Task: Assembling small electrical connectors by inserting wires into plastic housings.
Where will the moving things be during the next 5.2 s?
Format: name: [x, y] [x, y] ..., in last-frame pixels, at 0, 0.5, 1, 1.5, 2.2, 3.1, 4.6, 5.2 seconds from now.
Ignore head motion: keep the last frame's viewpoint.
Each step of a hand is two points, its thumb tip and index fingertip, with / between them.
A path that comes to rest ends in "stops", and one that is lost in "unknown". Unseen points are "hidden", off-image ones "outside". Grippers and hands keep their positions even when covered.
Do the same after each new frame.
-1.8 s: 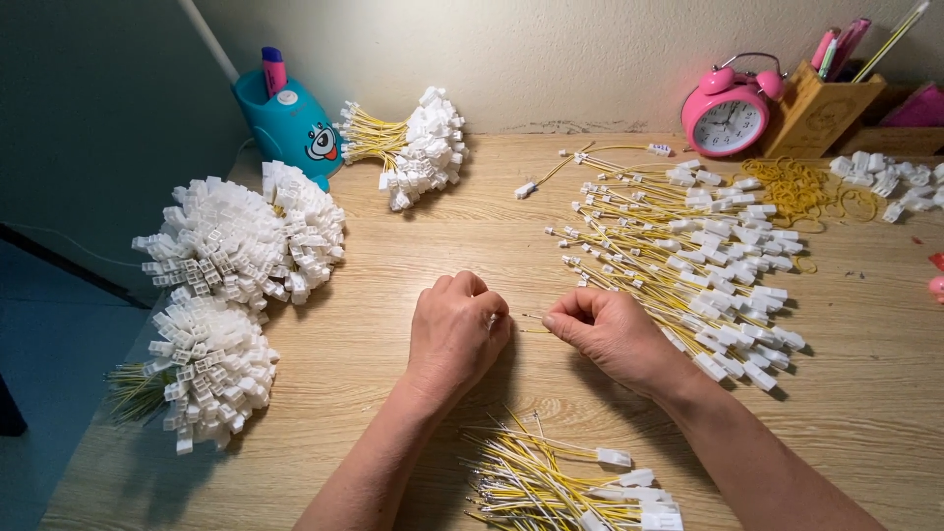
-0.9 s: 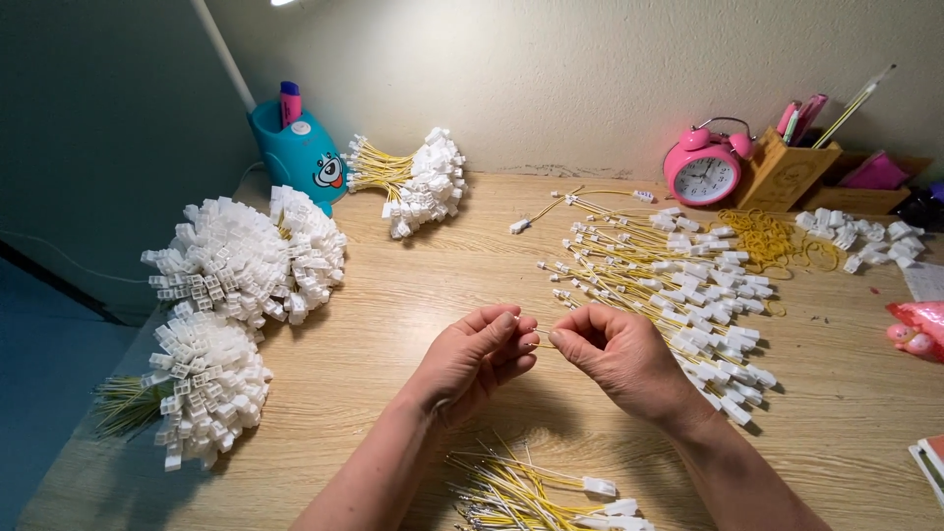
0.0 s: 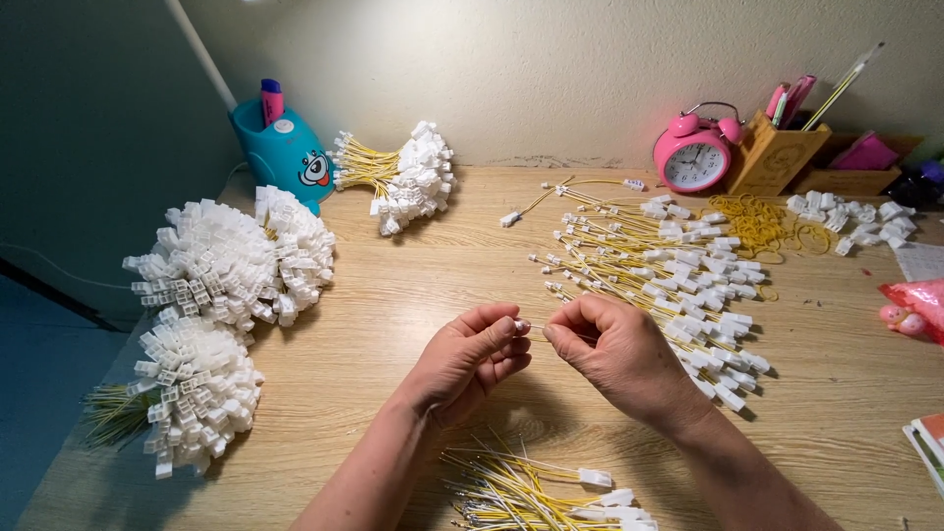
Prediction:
yellow wire pair with white plug: [543, 330] [543, 331] [545, 337] [545, 338] [547, 330] [547, 326] [546, 328] [587, 313]
small white connector housing: [521, 324] [521, 327] [524, 328] [527, 329] [529, 325] [525, 322] [528, 327] [563, 308]
yellow wire pair with white plug: hidden hidden hidden hidden hidden [559, 350] [537, 330] [526, 467]
left hand: [510, 322]/[516, 314] [511, 322]/[516, 314] [514, 324]/[514, 312] [519, 327]/[519, 312] [520, 324]/[518, 309] [514, 318]/[514, 312] [521, 322]/[519, 314] [504, 311]/[501, 298]
right hand: [550, 330]/[550, 331] [551, 331]/[553, 333] [550, 335]/[554, 338] [554, 336]/[556, 339] [550, 332]/[545, 332] [545, 328]/[551, 335] [546, 326]/[556, 335] [578, 322]/[576, 307]

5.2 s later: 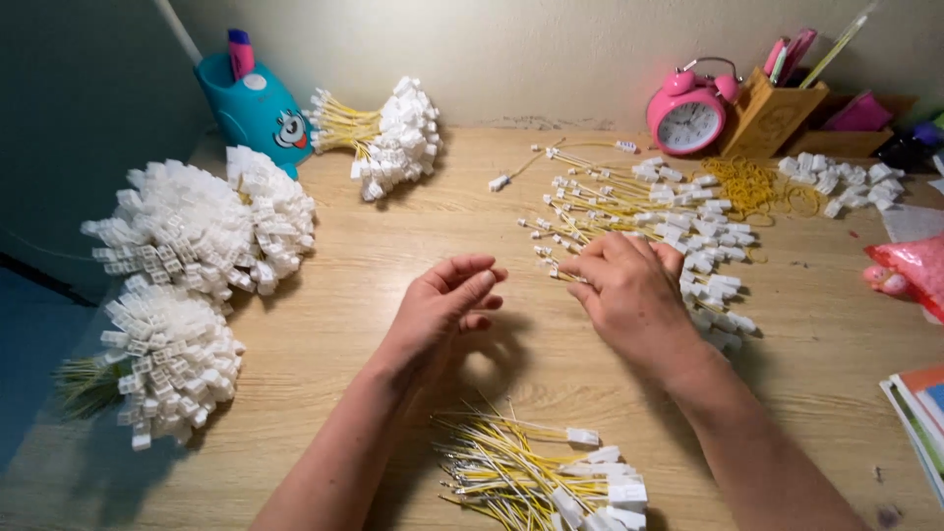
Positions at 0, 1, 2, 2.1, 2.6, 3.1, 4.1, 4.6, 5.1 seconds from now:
yellow wire pair with white plug: [578, 277] hidden hidden hidden [597, 298] stops
yellow wire pair with white plug: [516, 431] [578, 349] [547, 337] [531, 335] [509, 333] [509, 345] [513, 334] [514, 334] [523, 324]
left hand: [493, 276]/[490, 263] [559, 366]/[557, 364] [506, 335]/[503, 340] [507, 336]/[506, 341] [502, 335]/[498, 331] [502, 350]/[497, 352] [455, 312]/[458, 298] [464, 319]/[465, 313] [502, 331]/[503, 318]
right hand: [569, 287]/[567, 271] [605, 361]/[607, 349] [573, 342]/[569, 327] [545, 336]/[541, 331] [518, 332]/[514, 337] [514, 345]/[523, 358] [519, 327]/[519, 334] [519, 332]/[518, 330] [532, 327]/[527, 334]

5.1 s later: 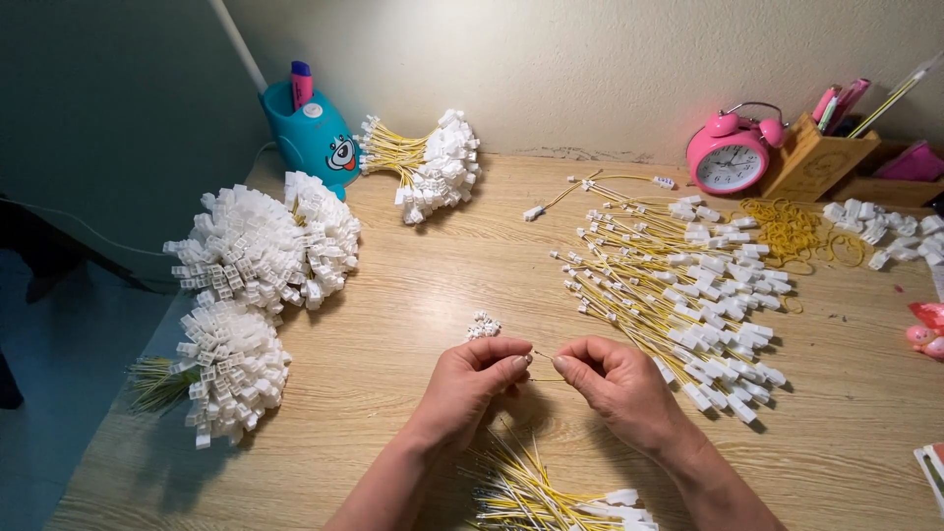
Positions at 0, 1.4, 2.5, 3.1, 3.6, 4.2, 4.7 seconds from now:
right hand: [557, 363]/[552, 369] [555, 359]/[563, 377] [548, 368]/[544, 370] [545, 351]/[556, 361] stops

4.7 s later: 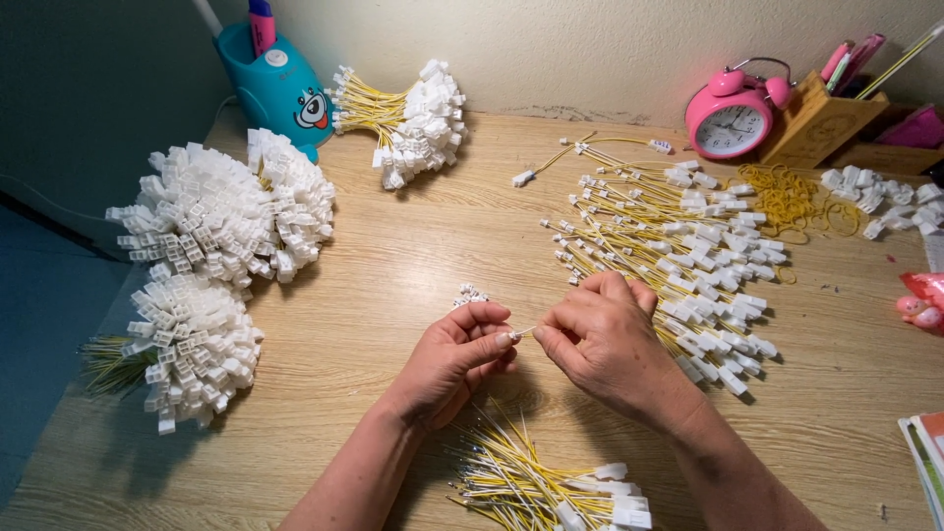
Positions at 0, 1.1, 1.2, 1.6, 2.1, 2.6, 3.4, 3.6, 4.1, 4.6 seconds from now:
yellow wire pair with white plug: [533, 330] [532, 328] [532, 328] [532, 337] [624, 292] [615, 316] stops
small white connector housing: [513, 336] [515, 335] [515, 335] [521, 337] [606, 294] [572, 296] stops
yellow wire pair with white plug: hidden hidden hidden hidden hidden [569, 470] [574, 436] [559, 359] [560, 343] [558, 340]
left hand: [509, 337]/[505, 316] [508, 336]/[504, 316] [509, 337]/[505, 317] [514, 341]/[509, 321] [480, 308]/[479, 293] [487, 317]/[489, 302] [489, 318]/[493, 301] [476, 304]/[478, 276] [562, 346]/[552, 345] [509, 340]/[510, 348]
right hand: [537, 325]/[557, 347] [534, 332]/[551, 346] [535, 332]/[552, 346] [529, 336]/[543, 351] [616, 299]/[620, 293] [609, 480]/[604, 464] [612, 450]/[608, 444] [631, 383]/[625, 379] [582, 348]/[570, 350] [609, 348]/[607, 362]

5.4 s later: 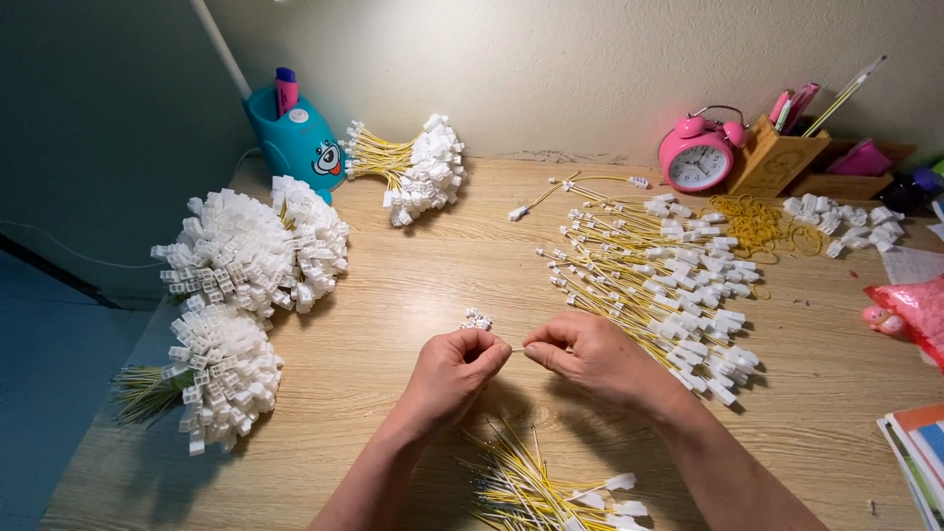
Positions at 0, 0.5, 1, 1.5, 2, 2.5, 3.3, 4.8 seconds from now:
left hand: [506, 350]/[506, 356] [508, 343]/[504, 341] [509, 341]/[506, 343] [507, 336]/[504, 342] [509, 344]/[504, 341] [489, 324]/[486, 311] [499, 332]/[493, 323] [495, 339]/[497, 329]

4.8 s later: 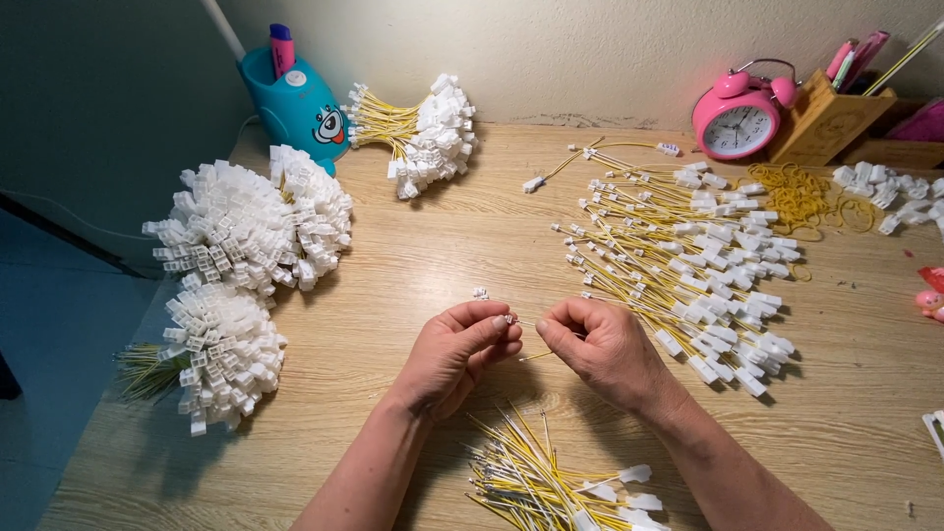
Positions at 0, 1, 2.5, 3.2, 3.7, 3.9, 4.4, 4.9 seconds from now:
small white connector housing: [509, 319] [518, 332] [522, 338] [505, 318] [514, 321] stops
left hand: [503, 323]/[506, 312] [514, 337]/[511, 320] [522, 343]/[516, 325] [502, 322]/[499, 307] [510, 324]/[507, 310] stops

